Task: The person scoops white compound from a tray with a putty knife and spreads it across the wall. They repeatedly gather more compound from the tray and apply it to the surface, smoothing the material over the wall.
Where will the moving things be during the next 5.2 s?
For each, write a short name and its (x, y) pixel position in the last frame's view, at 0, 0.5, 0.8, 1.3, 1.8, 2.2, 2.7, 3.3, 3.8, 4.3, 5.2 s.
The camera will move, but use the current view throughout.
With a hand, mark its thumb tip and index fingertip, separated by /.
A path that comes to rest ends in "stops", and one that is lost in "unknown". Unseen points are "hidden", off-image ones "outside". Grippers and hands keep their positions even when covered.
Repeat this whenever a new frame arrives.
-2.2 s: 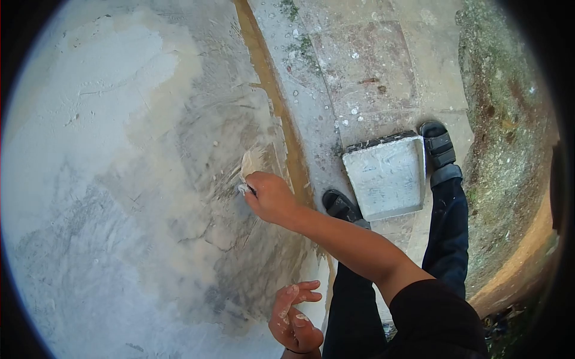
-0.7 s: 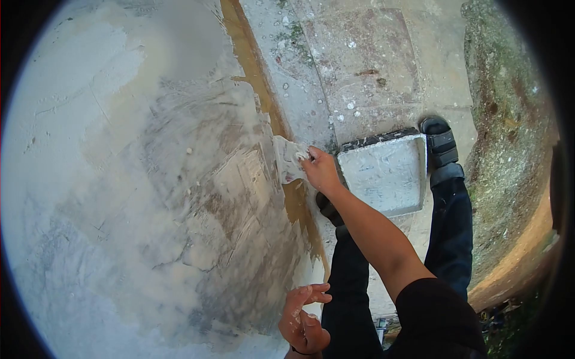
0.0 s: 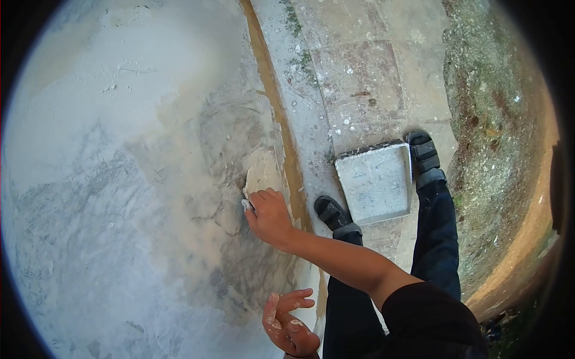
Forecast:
red putty knife coated in white compound: (248, 196) (235, 245) (240, 182) (249, 154) (267, 133) (222, 151) (270, 186) (381, 177) (387, 173) (373, 174) (361, 172)
left hand: (293, 319)/(270, 291) (284, 339)/(263, 309) (284, 328)/(267, 298) (275, 292)/(261, 263) (270, 287)/(260, 253) (259, 292)/(245, 254) (283, 291)/(273, 247) (343, 205)/(341, 187) (352, 196)/(352, 185) (352, 197)/(351, 188) (335, 200)/(335, 190)
right hand: (248, 211)/(252, 205) (253, 251)/(255, 244) (256, 178)/(250, 174) (257, 149)/(255, 144) (275, 140)/(277, 137) (225, 170)/(230, 167) (289, 191)/(288, 184) (387, 183)/(390, 179) (393, 176)/(394, 173) (377, 178)/(378, 175) (366, 176)/(365, 175)

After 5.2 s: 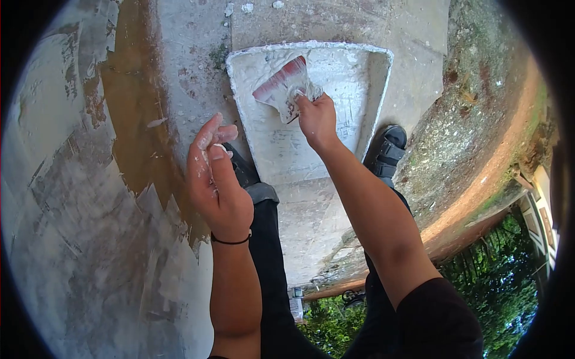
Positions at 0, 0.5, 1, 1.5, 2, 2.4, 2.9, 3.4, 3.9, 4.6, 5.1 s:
red putty knife coated in white compound: (287, 89) (289, 91) (268, 68) (265, 111) (319, 133) (477, 303) hidden hidden hidden hidden hidden
left hand: (214, 147)/(217, 118) (212, 149)/(216, 119) (211, 147)/(215, 119) (193, 159)/(200, 125) (229, 246)/(227, 189) unknown
right hand: (299, 97)/(295, 96) (299, 98)/(299, 93) (281, 85)/(280, 84) (272, 113)/(273, 110) (336, 139)/(330, 134) (494, 298)/(489, 274) unknown

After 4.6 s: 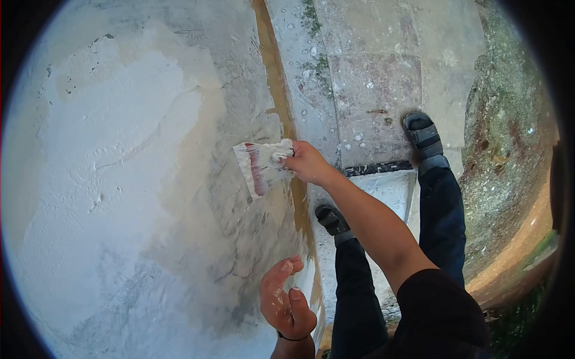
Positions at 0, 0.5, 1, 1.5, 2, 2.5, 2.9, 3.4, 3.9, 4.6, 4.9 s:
red putty knife coated in white compound: (264, 164) (295, 144) (239, 175) (261, 170) (266, 153) (241, 175) (271, 174) (291, 146) (233, 177) (251, 173) (256, 165)
left hand: (292, 288)/(286, 265) (300, 272)/(296, 250) (291, 298)/(287, 272) (303, 295)/(298, 264) (301, 304)/(294, 269) (302, 313)/(291, 279) (307, 306)/(298, 270) (307, 301)/(298, 265) (300, 318)/(288, 286) (304, 290)/(299, 260) (307, 286)/(302, 249)
right hand: (275, 159)/(269, 156) (299, 149)/(300, 141) (240, 198)/(245, 188) (275, 162)/(269, 159) (272, 168)/(276, 163) (247, 200)/(251, 196) (285, 173)/(278, 171) (296, 152)/(295, 148) (240, 200)/(241, 198) (263, 166)/(260, 163) (270, 159)/(268, 153)

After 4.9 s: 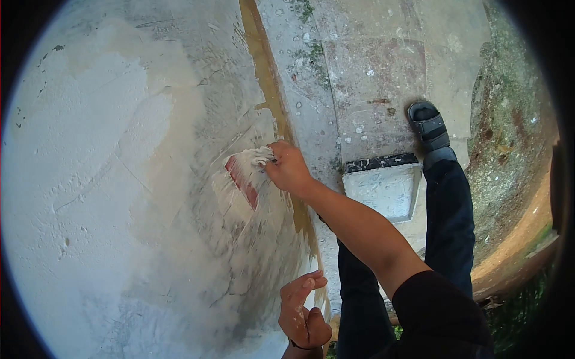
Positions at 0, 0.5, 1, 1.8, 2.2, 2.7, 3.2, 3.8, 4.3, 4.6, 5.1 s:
red putty knife coated in white compound: (248, 171) (280, 157) (258, 161) (248, 178) (280, 154) (256, 166) (246, 221) (272, 153) (250, 165) (216, 239) (258, 197)
left hand: (315, 314)/(307, 278) (329, 317)/(327, 283) (308, 327)/(286, 300) (306, 318)/(287, 290) (319, 300)/(309, 265) (312, 315)/(302, 284) (313, 326)/(298, 293) (316, 297)/(308, 268) (312, 324)/(304, 299) (307, 343)/(295, 321) (310, 333)/(303, 315)
right hand: (264, 163)/(260, 156) (301, 154)/(297, 146) (263, 180)/(269, 177) (264, 171)/(257, 170) (300, 151)/(296, 146) (258, 188)/(265, 186) (264, 245)/(268, 238) (288, 149)/(286, 143) (255, 186)/(261, 184) (232, 267)/(239, 260) (277, 194)/(272, 189)

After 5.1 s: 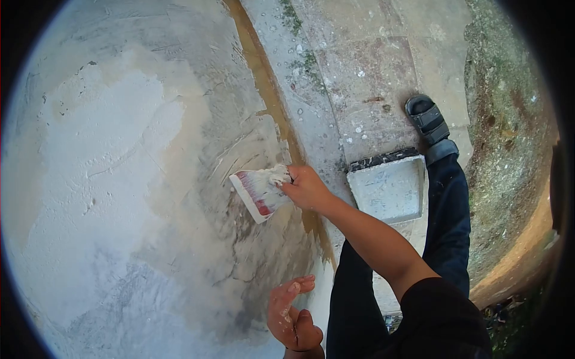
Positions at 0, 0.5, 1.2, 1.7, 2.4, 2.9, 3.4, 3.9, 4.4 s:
red putty knife coated in white compound: (261, 189) (273, 171) (220, 278) (256, 164) (238, 218) (275, 161) (251, 169) (233, 235) (279, 169)
left hand: (303, 308)/(293, 284) (304, 308)/(294, 283) (295, 358)/(272, 337) (291, 335)/(278, 315) (260, 324)/(220, 293) (303, 275)/(281, 239) (294, 307)/(269, 273) (280, 328)/(249, 303) unknown
right hand: (277, 186)/(273, 182) (280, 184)/(285, 182) (237, 284)/(243, 278) (263, 180)/(269, 178) (258, 213)/(255, 210) (289, 156)/(290, 152) (256, 189)/(261, 186) (255, 233)/(253, 227) (294, 164)/(294, 161)

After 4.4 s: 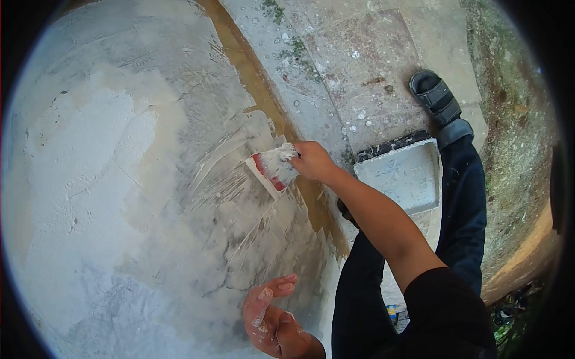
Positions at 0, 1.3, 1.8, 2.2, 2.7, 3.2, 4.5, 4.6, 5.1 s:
red putty knife coated in white compound: (274, 168) (253, 194) (184, 198) (288, 201) (221, 244) (255, 233) (411, 174) (411, 173) (390, 170)
right hand: (290, 161)/(290, 157) (266, 208)/(267, 203) (188, 227)/(196, 222) (292, 215)/(295, 212) (227, 269)/(231, 263) (264, 246)/(266, 241) (419, 179)/(420, 180) (419, 177)/(419, 178) (395, 178)/(396, 182)

